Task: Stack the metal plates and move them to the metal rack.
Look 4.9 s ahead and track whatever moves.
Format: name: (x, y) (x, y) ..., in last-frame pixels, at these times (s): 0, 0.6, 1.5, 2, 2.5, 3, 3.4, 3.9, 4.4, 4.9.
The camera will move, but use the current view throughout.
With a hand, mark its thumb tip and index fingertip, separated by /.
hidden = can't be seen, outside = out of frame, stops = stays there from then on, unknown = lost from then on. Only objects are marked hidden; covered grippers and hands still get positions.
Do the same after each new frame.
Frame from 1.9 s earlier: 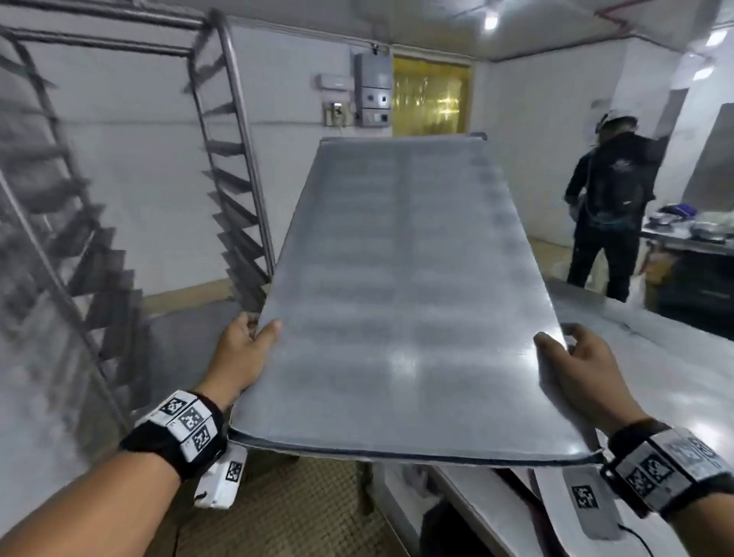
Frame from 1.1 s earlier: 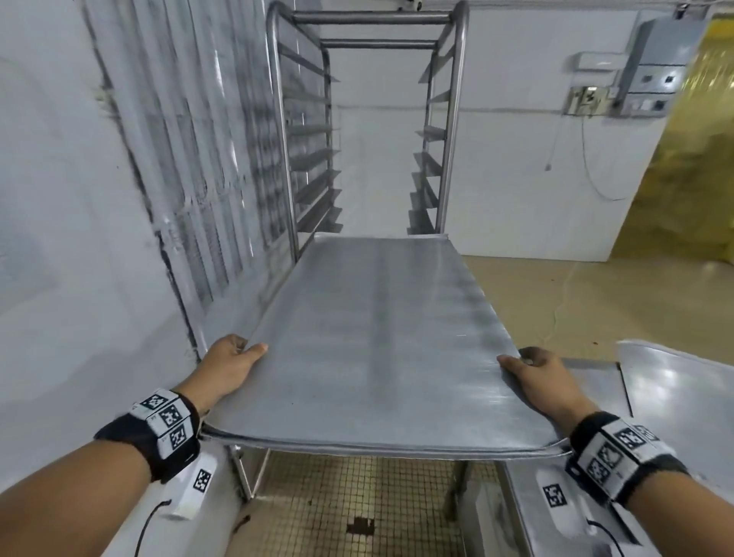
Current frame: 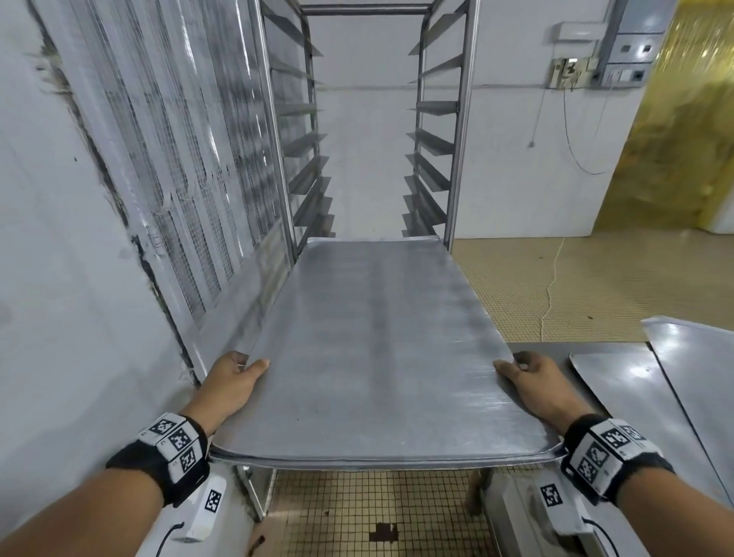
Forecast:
stack of metal plates: (380, 333) (381, 306) (375, 274) (370, 254) (363, 240) (362, 244) (363, 236) (365, 217) (368, 206) (368, 200)
left hand: (267, 356)/(257, 365) (282, 332)/(272, 342) (298, 306)/(289, 310) (303, 285)/(288, 291) (321, 316)/(309, 284) (339, 317)/(329, 291) (356, 306)/(351, 286) (358, 276)/(351, 265) (361, 259)/(355, 251) (359, 251)/(353, 243)
right hand: (497, 359)/(499, 369) (475, 328)/(484, 341) (450, 304)/(461, 309) (437, 280)/(447, 286) (408, 285)/(426, 274) (396, 314)/(405, 296) (375, 304)/(382, 289) (375, 273)/(379, 266) (380, 258)/(381, 252) (377, 251)/(378, 245)

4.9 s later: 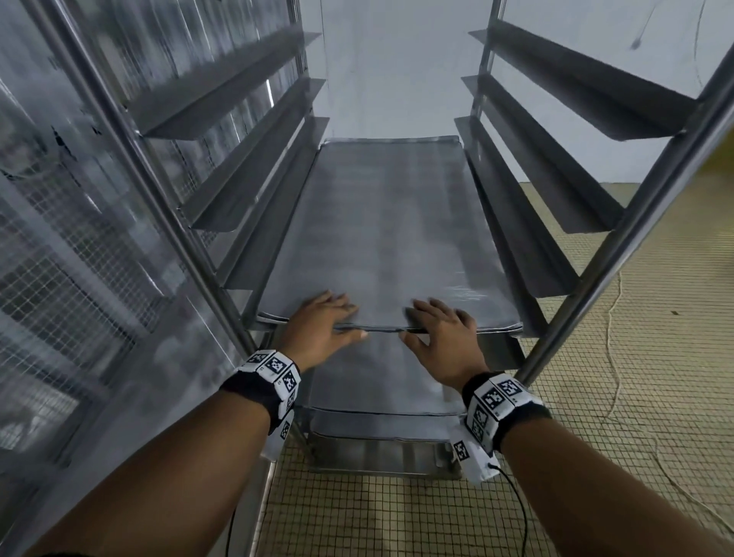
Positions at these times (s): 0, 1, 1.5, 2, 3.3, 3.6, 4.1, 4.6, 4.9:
stack of metal plates: (390, 224) (376, 226) (377, 251) hidden hidden hidden hidden hidden hidden
left hand: (366, 331)/(356, 300) (359, 365)/(344, 309) outside/(508, 536) outside unknown
right hand: (404, 330)/(407, 307) (395, 365)/(416, 321) outside unknown

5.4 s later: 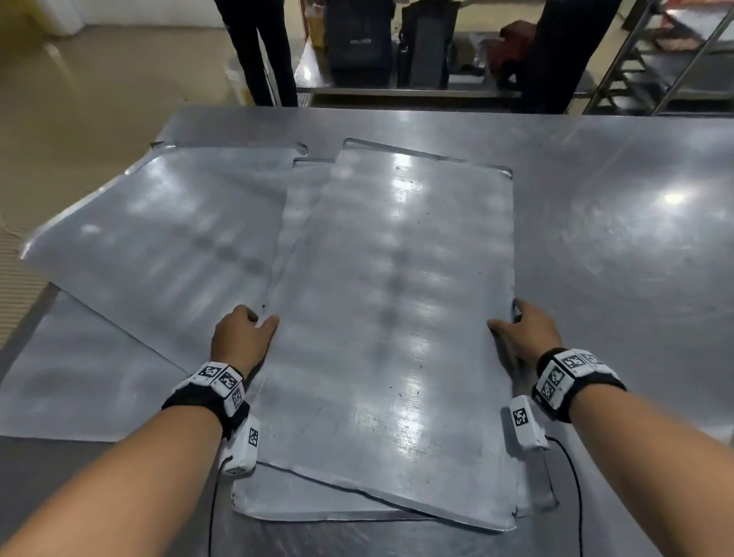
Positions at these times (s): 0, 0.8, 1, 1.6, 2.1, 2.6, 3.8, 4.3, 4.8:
rectangular metal plate: (401, 316) (392, 311) (392, 308) (394, 293) (389, 294) (387, 321) (411, 444) (461, 457) (465, 497)
rectangular metal plate: (384, 324) (384, 324) (384, 324) (384, 324) (382, 314) (379, 309) (389, 329) (403, 340) (404, 345)
left hand: (276, 316)/(255, 324) (284, 322)/(263, 314) (293, 302)/(270, 291) (299, 292)/(274, 296) (286, 299)/(264, 299) (285, 369)/(268, 370) (282, 543)/(265, 502) outside/(270, 539) outside
right hand: (488, 322)/(504, 312) (485, 307)/(496, 297) (486, 302)/(496, 291) (483, 276)/(488, 269) (483, 292)/(486, 278) (502, 350)/(507, 336) (559, 522)/(570, 518) (541, 555)/(544, 512) outside

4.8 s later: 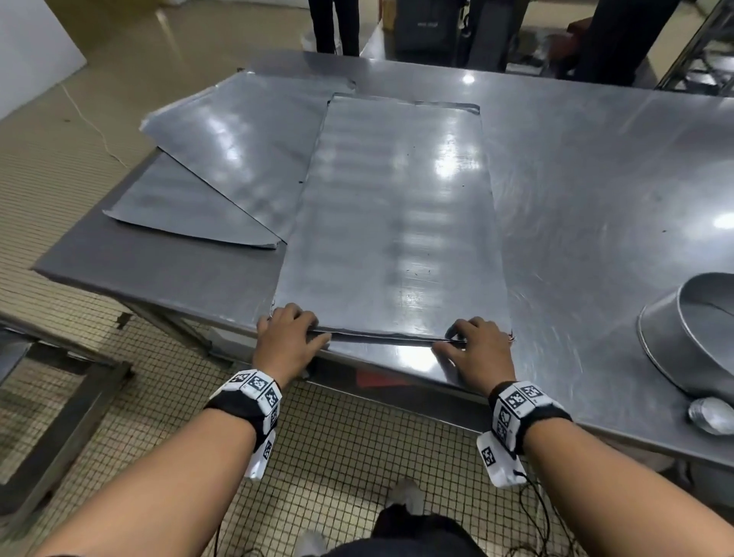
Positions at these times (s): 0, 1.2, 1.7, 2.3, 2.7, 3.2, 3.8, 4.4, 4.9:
rectangular metal plate: (398, 209) (369, 313) (373, 315) (408, 334) (427, 349) (430, 352) (436, 338) (429, 347) (358, 318)
rectangular metal plate: (398, 214) (385, 298) (387, 302) (419, 321) (436, 333) (435, 338) (435, 331) (432, 336) (374, 295)
left hand: (331, 332)/(318, 322) (266, 452)/(247, 443) (251, 407)/(237, 374) (282, 429)/(266, 391) (288, 452)/(278, 409) (299, 408)/(282, 393) (315, 375)/(297, 366) (304, 355)/(291, 348) (203, 342)/(200, 331)
right hand: (437, 342)/(447, 339) (376, 494)/(412, 473) (448, 451)/(498, 433) (471, 489)/(511, 470) (494, 519)/(539, 502) (523, 492)/(540, 493) (532, 465)/(537, 468) (551, 466)/(551, 471) (513, 430)/(524, 423)

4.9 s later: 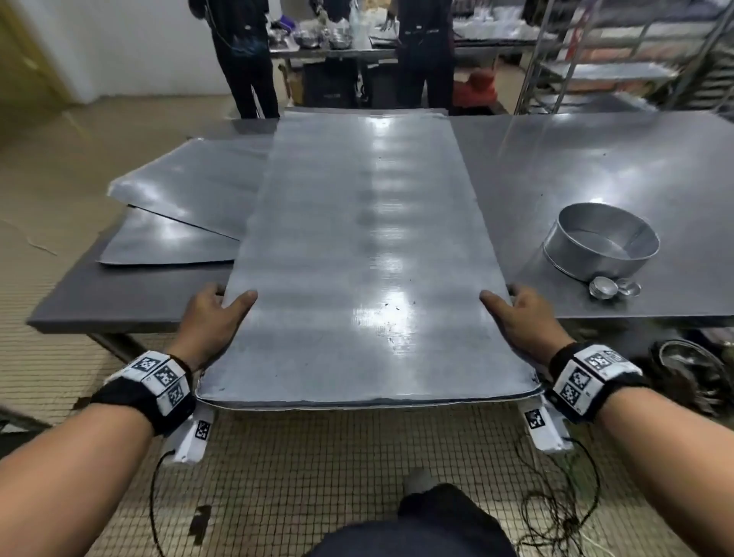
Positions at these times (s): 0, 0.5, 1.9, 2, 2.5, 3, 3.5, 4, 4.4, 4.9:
rectangular metal plate: (367, 247) (207, 222) outside outside outside outside outside outside outside outside
rectangular metal plate: (367, 249) (208, 225) outside outside outside outside outside outside outside outside
left hand: (258, 290)/(244, 296) (67, 328)/(54, 342) outside outside outside outside outside outside outside outside
right hand: (483, 290)/(489, 294) (353, 230)/(366, 240) (99, 357)/(135, 345) (80, 358)/(117, 347) (9, 366)/(54, 350) outside/(9, 367) outside outside outside outside

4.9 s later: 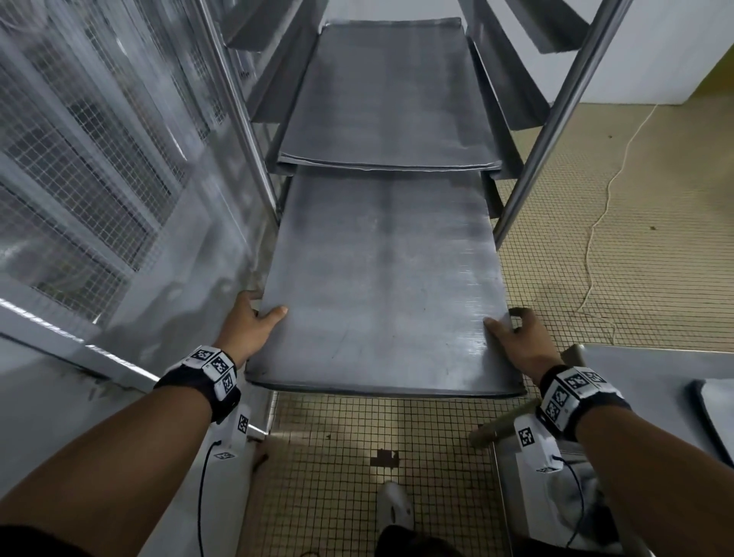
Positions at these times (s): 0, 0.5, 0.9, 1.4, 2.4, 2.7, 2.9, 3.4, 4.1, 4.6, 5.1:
rectangular metal plate: (388, 247) (384, 262) (383, 263) (382, 261) (382, 214) (385, 200) (386, 195) (385, 189) stops
rectangular metal plate: (388, 249) (384, 264) (383, 265) (382, 263) (382, 216) (385, 202) (386, 198) (385, 191) stops
left hand: (286, 307)/(262, 296) (316, 406)/(280, 326) (294, 394)/(278, 343) (331, 400)/(327, 346) (358, 340)/(357, 290) (367, 296)/(360, 264) (366, 280)/(361, 247) (367, 233)/(359, 219) (368, 215)/(360, 201) (406, 341)/(397, 338) (683, 499)/(679, 472)
right hand: (487, 319)/(509, 315) (448, 416)/(476, 345) (465, 412)/(485, 367) (444, 402)/(451, 361) (397, 336)/(404, 289) (398, 303)/(403, 264) (398, 282)/(403, 248) (397, 238)/(402, 214) (398, 210)/(400, 201) (461, 341)/(471, 346) outside

